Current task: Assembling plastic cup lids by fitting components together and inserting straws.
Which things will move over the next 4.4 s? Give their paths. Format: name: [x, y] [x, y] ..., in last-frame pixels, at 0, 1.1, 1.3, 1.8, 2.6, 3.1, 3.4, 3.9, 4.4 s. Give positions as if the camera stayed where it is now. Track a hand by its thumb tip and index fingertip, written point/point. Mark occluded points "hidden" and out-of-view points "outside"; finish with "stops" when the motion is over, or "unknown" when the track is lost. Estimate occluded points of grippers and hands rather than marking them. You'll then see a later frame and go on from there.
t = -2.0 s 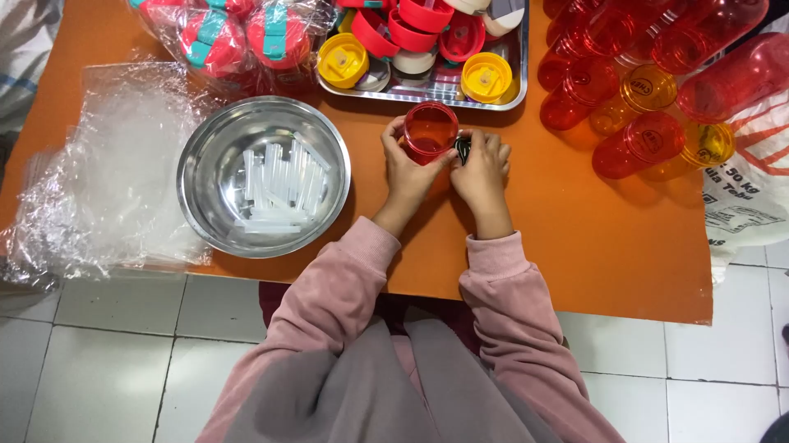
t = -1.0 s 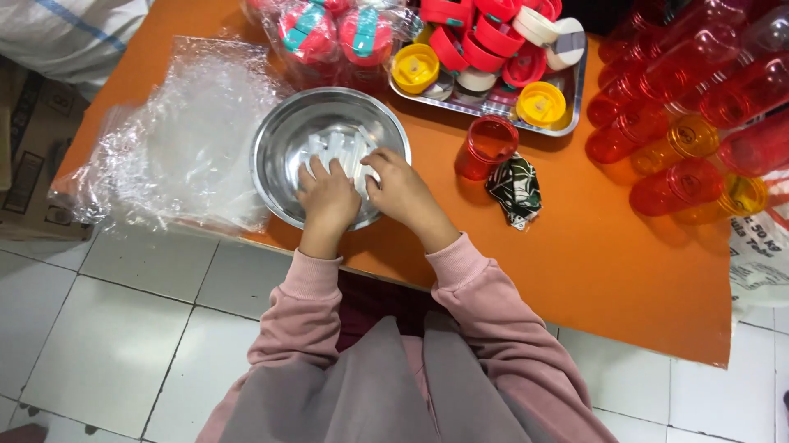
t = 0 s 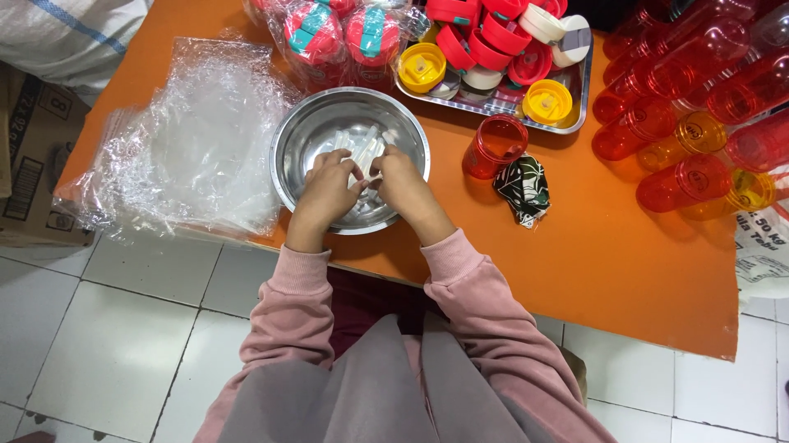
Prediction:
dark green leaf-patterned cloth: [523, 188] [537, 167] [585, 142] [552, 144] [562, 172] [562, 163] [522, 161] [525, 155] [541, 149]
translucent plastic straw: hidden [547, 98] [548, 98] [555, 132] [546, 156] [536, 140] [533, 141] [540, 136] [526, 150]
left hand: [364, 184]/[359, 183] [537, 115]/[531, 112] [536, 117]/[534, 111] [527, 153]/[533, 155] [535, 156]/[539, 149] [519, 146]/[518, 161] [508, 147]/[504, 167] [516, 145]/[508, 165] [510, 148]/[512, 165]
right hand: [376, 184]/[373, 176] [535, 169]/[536, 154] [585, 148]/[609, 110] [548, 145]/[553, 134] [580, 150]/[564, 149] [580, 155]/[588, 136] [525, 148]/[524, 155] [533, 147]/[532, 135] [545, 142]/[547, 132]

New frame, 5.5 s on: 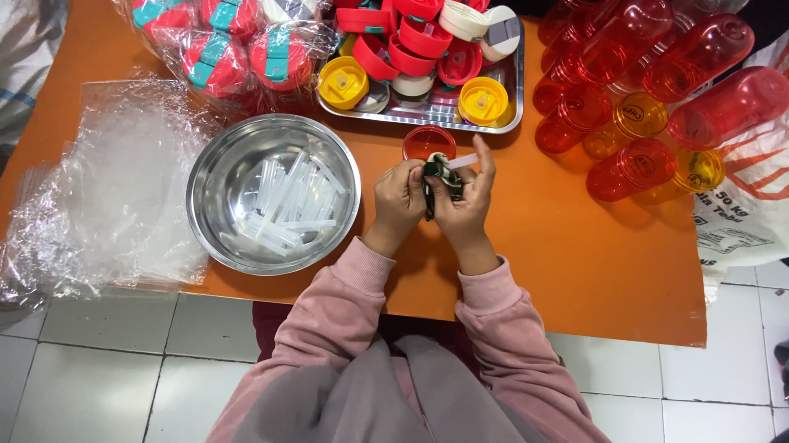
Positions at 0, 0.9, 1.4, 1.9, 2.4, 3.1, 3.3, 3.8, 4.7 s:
dark green leaf-patterned cloth: [440, 181] [453, 185] [453, 184] [427, 190] [429, 181] [459, 176] [467, 181] [445, 169] [478, 186]
translucent plastic straw: [454, 164] [405, 164] [436, 178] [428, 156] [429, 154] [442, 170] [440, 178] [445, 144] [463, 166]
left hand: [415, 168]/[426, 167] [407, 160]/[418, 160] [435, 185]/[446, 187] [408, 172]/[428, 167] [407, 177]/[424, 168] [442, 176]/[440, 166] [451, 179]/[452, 167] [425, 168]/[405, 146] [438, 172]/[450, 155]
right hand: [429, 172]/[484, 134] [469, 168]/[465, 146] [448, 172]/[457, 157] [439, 186]/[418, 171] [434, 175]/[419, 168] [465, 165]/[469, 146] [477, 161]/[478, 148] [437, 165]/[430, 157] [495, 161]/[494, 154]

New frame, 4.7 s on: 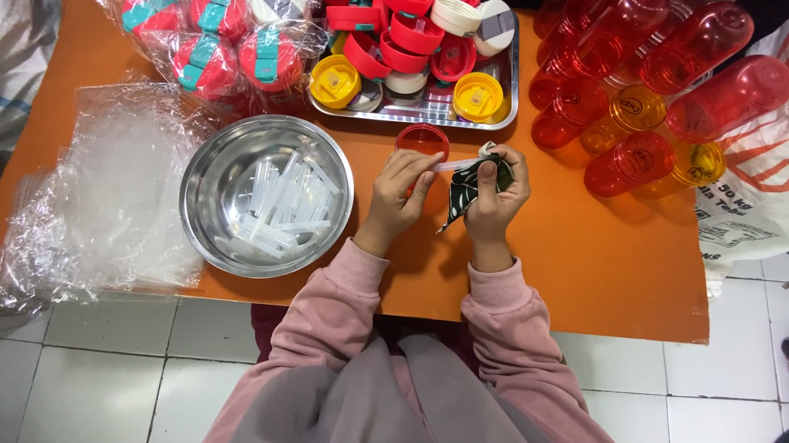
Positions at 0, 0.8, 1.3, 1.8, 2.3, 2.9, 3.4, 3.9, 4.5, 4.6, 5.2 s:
dark green leaf-patterned cloth: [471, 185] [458, 162] [466, 167] [449, 192] [435, 198] [442, 204] [420, 241] [424, 214] [458, 193] [470, 194] [459, 202]
translucent plastic straw: [455, 165] [438, 154] [436, 139] [467, 152] [461, 151] [417, 165] [396, 192] [430, 156] [448, 178] [454, 182] [446, 189]
left hand: [429, 171]/[441, 155] [421, 160]/[430, 153] [407, 155]/[410, 143] [437, 170]/[440, 163] [427, 168]/[432, 169] [388, 160]/[399, 162] [384, 157]/[396, 167] [413, 167]/[427, 161] [445, 187]/[455, 174] [455, 194]/[461, 178] [387, 146]/[378, 120]
right hand: [487, 159]/[487, 152] [458, 152]/[461, 140] [489, 145]/[491, 130] [453, 162]/[456, 147] [444, 161]/[446, 154] [447, 164]/[446, 159] [396, 211]/[398, 212] [418, 179]/[425, 177] [479, 156]/[475, 153] [485, 157]/[482, 153] [456, 161]/[459, 160]

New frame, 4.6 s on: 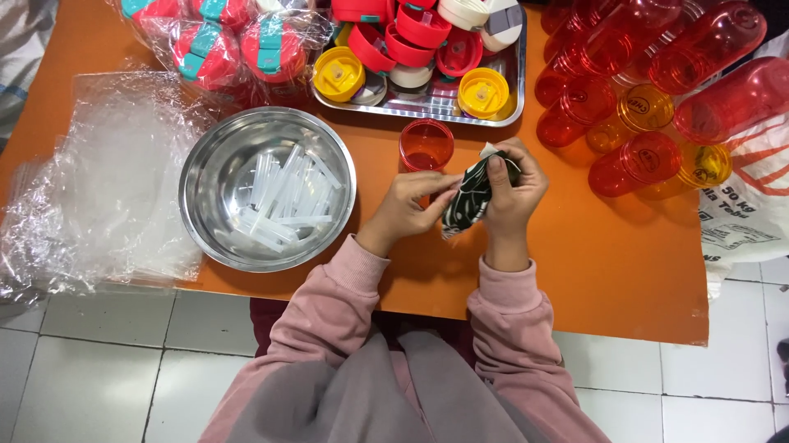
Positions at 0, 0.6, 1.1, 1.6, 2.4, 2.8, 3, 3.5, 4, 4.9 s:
dark green leaf-patterned cloth: [476, 192] [462, 200] [478, 201] [476, 198] [476, 198] [476, 198] [476, 198] [476, 198] [476, 184] [475, 164]
translucent plastic straw: [460, 180] [451, 187] [446, 191] stops
red cup lid with teal latch: [422, 27] [422, 27] [422, 27] [422, 27] [435, 40] [438, 74] [440, 81] [422, 89] [373, 121] [372, 144]
left hand: [461, 192]/[468, 176] [393, 142]/[384, 114] [400, 141]/[404, 126] [416, 96]/[425, 97] [401, 57]/[408, 59] [396, 73]/[407, 80] [400, 80]/[410, 90] [406, 118]/[385, 60] [347, 123]/[346, 83] [329, 140]/[352, 103]
right hand: [492, 155]/[489, 151] [461, 157]/[464, 157] [476, 169]/[474, 162] [483, 127]/[485, 117] [430, 73]/[432, 57] [441, 98]/[443, 93] [453, 92]/[455, 86] [438, 120]/[441, 109] [465, 194]/[496, 150] [483, 173]/[497, 137]

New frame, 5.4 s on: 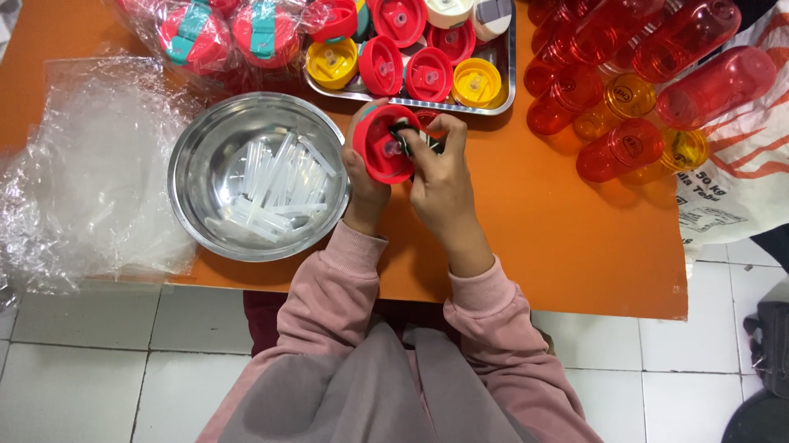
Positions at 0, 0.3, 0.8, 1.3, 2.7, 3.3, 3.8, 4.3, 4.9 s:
dark green leaf-patterned cloth: [415, 138] [414, 144] [422, 148] [420, 151] [429, 143] [427, 146] [416, 175] [409, 158] [405, 170]
red cup lid with teal latch: [387, 143] [390, 147] [401, 153] [398, 147] [406, 151] [403, 148] [400, 144] [409, 157] [411, 159]
left hand: [344, 142]/[389, 107] [352, 152]/[397, 110] [364, 160]/[401, 113] [364, 154]/[394, 110] [366, 130]/[406, 119] [362, 124]/[407, 115] [349, 120]/[385, 142] [368, 129]/[416, 136] [373, 127]/[417, 146]
right hand: [420, 150]/[404, 135] [421, 163]/[401, 140] [423, 161]/[405, 145] [429, 175]/[404, 148] [441, 156]/[414, 149] [437, 169]/[413, 153] [431, 179]/[417, 157] [427, 148]/[397, 161] [420, 165]/[396, 158]

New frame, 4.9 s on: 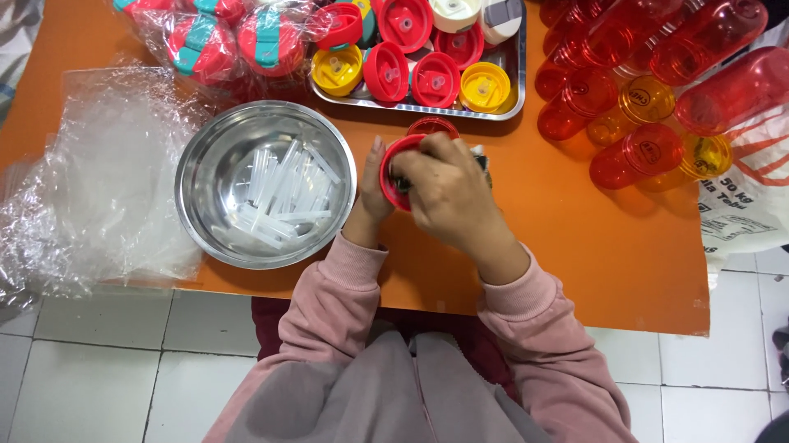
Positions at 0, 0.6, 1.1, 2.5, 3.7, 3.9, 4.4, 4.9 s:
dark green leaf-patterned cloth: [407, 180] [408, 165] [398, 166] [406, 200] [401, 184] [384, 202] [396, 208] [388, 201]
red cup lid with teal latch: [409, 171] [402, 159] [378, 148] [392, 155] [380, 152] [380, 151] [390, 155] [377, 152]
left hand: [373, 137]/[418, 156] [354, 136]/[371, 144] [324, 148]/[358, 123] [341, 144]/[381, 119] [332, 152]/[367, 109] [334, 151]/[374, 112] [351, 167]/[378, 119] [334, 155]/[367, 117]
right hand: [419, 176]/[395, 170] [431, 173]/[412, 179] [408, 174]/[393, 170] [410, 190]/[394, 189] [408, 184]/[391, 178] [383, 202]/[370, 187] [381, 199]/[384, 191] [385, 194]/[374, 187]

